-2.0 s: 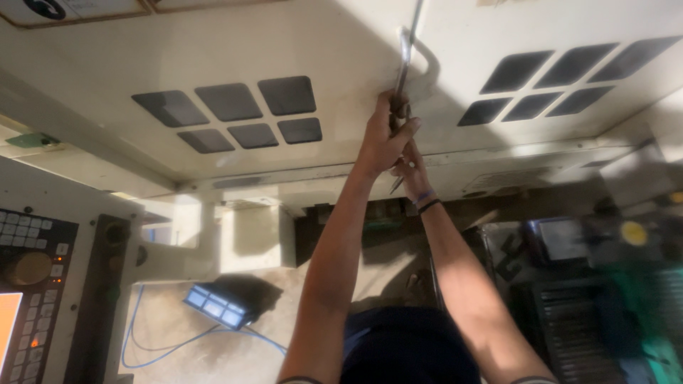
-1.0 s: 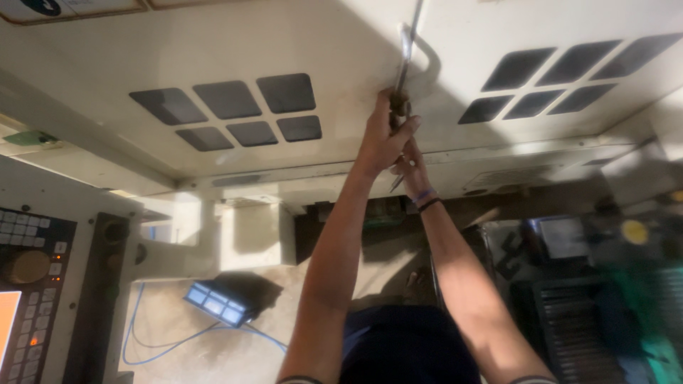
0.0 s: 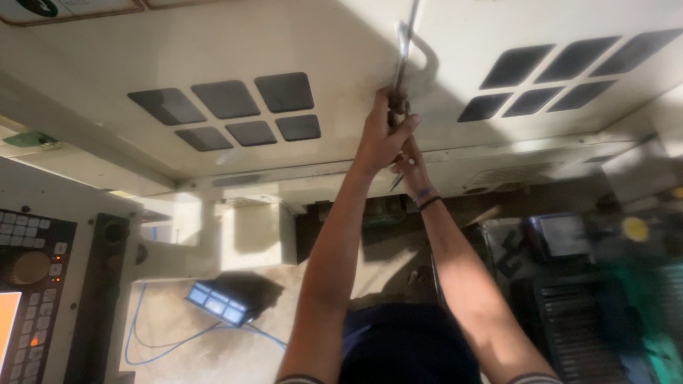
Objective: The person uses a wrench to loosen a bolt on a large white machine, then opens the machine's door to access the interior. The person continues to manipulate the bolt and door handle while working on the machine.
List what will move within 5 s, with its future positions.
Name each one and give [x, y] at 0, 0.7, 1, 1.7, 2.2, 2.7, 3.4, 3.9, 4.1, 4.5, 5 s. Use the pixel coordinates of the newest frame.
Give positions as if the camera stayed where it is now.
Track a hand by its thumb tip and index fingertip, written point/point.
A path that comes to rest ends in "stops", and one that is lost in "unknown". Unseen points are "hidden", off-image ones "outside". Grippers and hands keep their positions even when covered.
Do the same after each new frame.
white sliding machine door with warning labels: [244, 83] [244, 83] [244, 83] [244, 83] [244, 83] [243, 86] [218, 88] [131, 88] [83, 84] [53, 84] outside
white sliding machine door with six windows: [538, 62] [538, 62] [538, 62] [538, 62] [538, 62] [538, 62] [542, 63] [553, 61] [542, 78] [510, 89] hidden
slim steel rods: [398, 178] [398, 178] [398, 178] [400, 178] [399, 179] [400, 178] [407, 163] [434, 154] [445, 161] [390, 165] [323, 170]
left hand: [417, 117]/[403, 95] [417, 119]/[404, 100] [416, 118]/[403, 100] [415, 119]/[403, 101] [417, 119]/[404, 95] [417, 119]/[403, 92] [395, 119]/[379, 99] [281, 121]/[262, 122] [234, 121]/[214, 124] [192, 121]/[174, 128] [186, 122]/[172, 139]
right hand: [397, 166]/[398, 127] [396, 163]/[402, 126] [397, 161]/[404, 128] [399, 164]/[401, 131] [398, 158]/[403, 131] [396, 162]/[403, 128] [407, 162]/[399, 138] [451, 147]/[446, 134] [472, 142]/[462, 130] [440, 183]/[440, 183] [320, 156]/[318, 160]

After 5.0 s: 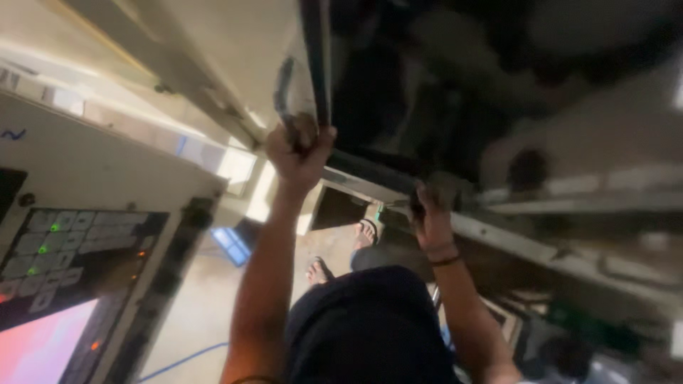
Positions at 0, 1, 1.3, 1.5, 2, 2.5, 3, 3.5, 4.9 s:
slim steel rods: [417, 208] [416, 40] [422, 41] [405, 40] hidden hidden hidden hidden [551, 383]
left hand: [328, 130]/[305, 145] [323, 136]/[306, 153] [323, 137]/[309, 155] [323, 138]/[307, 145] [326, 136]/[306, 151] [323, 137]/[307, 154] [324, 134]/[278, 106] [328, 130]/[305, 130] [429, 181]/[413, 180]
right hand: [422, 193]/[417, 193] [433, 28]/[419, 17] [445, 23]/[429, 13] [425, 23]/[412, 11] [420, 29]/[410, 15] [405, 24]/[411, 22] [394, 38]/[413, 24] [389, 31]/[399, 19] [538, 359]/[537, 362]

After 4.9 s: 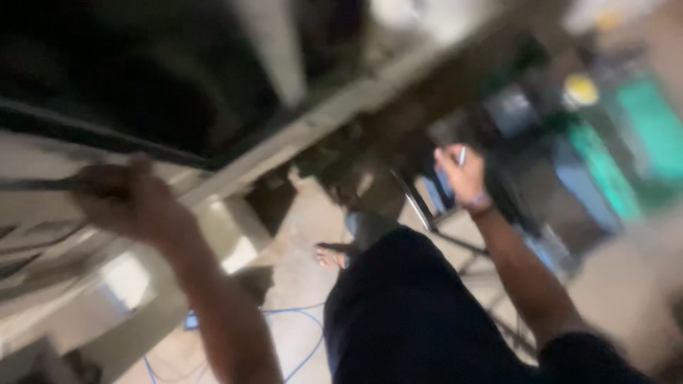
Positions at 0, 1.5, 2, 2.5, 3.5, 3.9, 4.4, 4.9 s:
slim steel rods: [461, 160] [544, 184] [573, 173] [562, 158] outside outside outside outside
left hand: [138, 154]/[113, 171] outside outside outside outside outside outside outside
right hand: [438, 154]/[442, 157] [544, 173]/[571, 170] [568, 164]/[592, 157] [554, 143]/[562, 141] outside outside outside outside

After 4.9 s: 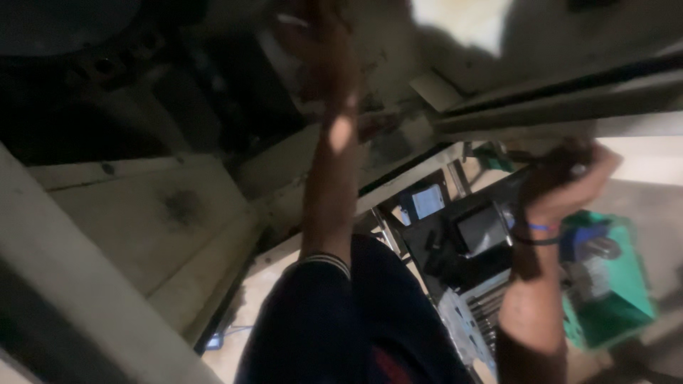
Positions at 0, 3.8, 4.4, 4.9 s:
white sliding machine door with six windows: [576, 101] [400, 153] [409, 296] [351, 339]
slim steel rods: [297, 21] hidden [227, 358] [236, 372]
left hand: outside outside [243, 363]/[198, 334] [252, 369]/[189, 347]
right hand: [570, 149]/[576, 147] [439, 143]/[433, 113] [303, 243]/[307, 223] [260, 279]/[247, 245]

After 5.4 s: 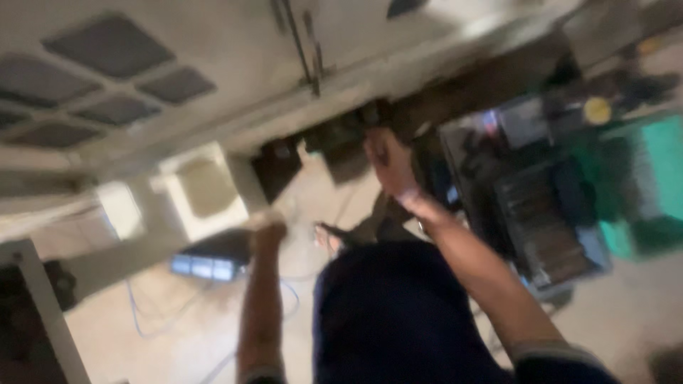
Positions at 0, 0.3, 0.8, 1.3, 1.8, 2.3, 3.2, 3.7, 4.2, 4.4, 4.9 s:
slim steel rods: [310, 139] [315, 167] [320, 198] [366, 203] [404, 211] [381, 227] [383, 213] [384, 201] [396, 216] [393, 228] [391, 218]
small dark metal gauge: [483, 141] [483, 141] [483, 141] [456, 184] [409, 198] [395, 200] [416, 170] [386, 188] [389, 198] stops
left hand: [299, 213]/[294, 204] [298, 262]/[294, 257] [326, 204]/[321, 192] [374, 204]/[373, 196] [392, 215]/[394, 213] [394, 226]/[381, 225] [377, 226]/[377, 214] [374, 213]/[366, 201] [386, 228]/[377, 225] [399, 242]/[389, 233] [389, 222]/[385, 225]
right hand: [370, 148]/[372, 136] [397, 194]/[403, 189] [450, 192]/[465, 173] [447, 184]/[452, 176] [400, 206]/[393, 199] [393, 205]/[382, 195] [421, 177]/[420, 158] [397, 189]/[386, 184] [396, 196]/[388, 198] [391, 207]/[384, 208] [393, 209]/[382, 203]

